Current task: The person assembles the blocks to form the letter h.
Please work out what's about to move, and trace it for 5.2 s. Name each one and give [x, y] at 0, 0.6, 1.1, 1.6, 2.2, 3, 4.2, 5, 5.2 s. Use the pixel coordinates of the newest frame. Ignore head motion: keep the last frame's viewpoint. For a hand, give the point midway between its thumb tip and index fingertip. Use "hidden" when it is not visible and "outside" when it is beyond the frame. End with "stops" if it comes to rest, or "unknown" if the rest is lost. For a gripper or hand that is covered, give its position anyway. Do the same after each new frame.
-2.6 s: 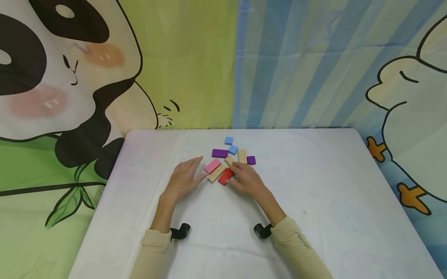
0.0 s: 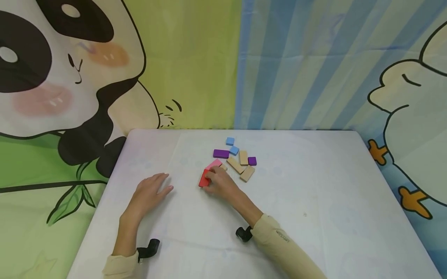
red rectangular block: [205, 178] [173, 188] [167, 185] stops
left hand: [167, 182] [153, 185] [155, 186] [162, 184] [163, 185] stops
right hand: [202, 185] [171, 194] [165, 190] [164, 188] [212, 153] [216, 154] stops

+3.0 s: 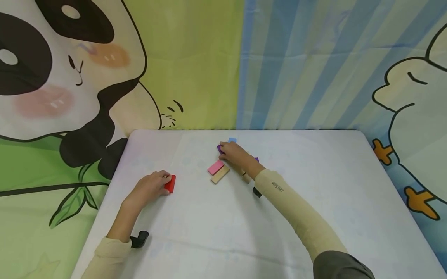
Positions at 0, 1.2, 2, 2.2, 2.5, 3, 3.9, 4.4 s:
purple rectangular block: [221, 149] [223, 152] [223, 152] [222, 152] [221, 152] [210, 151] [184, 160] [175, 166]
right hand: [218, 155] [220, 155] [220, 155] [220, 154] [219, 153] [209, 152] [182, 162] [172, 169]

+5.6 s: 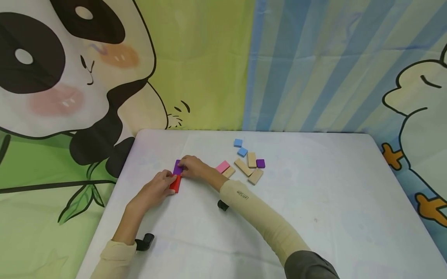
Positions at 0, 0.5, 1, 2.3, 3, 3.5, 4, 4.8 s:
left hand: [174, 185] [174, 179] [175, 177] stops
right hand: [177, 171] [177, 171] [209, 160] [219, 170] stops

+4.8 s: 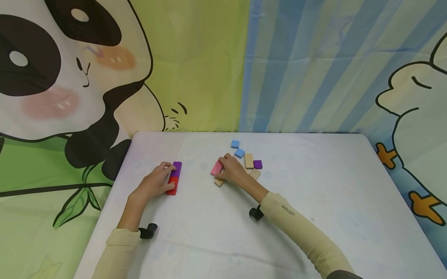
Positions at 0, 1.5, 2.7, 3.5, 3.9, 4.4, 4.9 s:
pink rectangular block: [217, 168] [206, 167] [182, 156] [176, 154] stops
right hand: [215, 169] [203, 169] [180, 157] [174, 156] [176, 158] stops

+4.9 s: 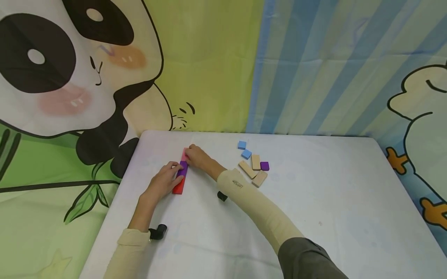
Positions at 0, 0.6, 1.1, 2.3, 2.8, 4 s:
right hand: [185, 160] [214, 158] [257, 174] [258, 180] [257, 182] [260, 177]

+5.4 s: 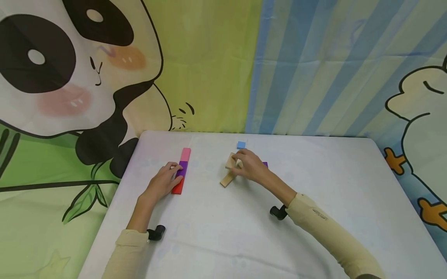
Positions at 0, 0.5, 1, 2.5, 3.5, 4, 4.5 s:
plain wooden rectangular block: [231, 161] [219, 159] [206, 153] [187, 142] stops
right hand: [230, 164] [217, 162] [203, 155] [184, 144] [186, 146] [187, 145] [217, 173]

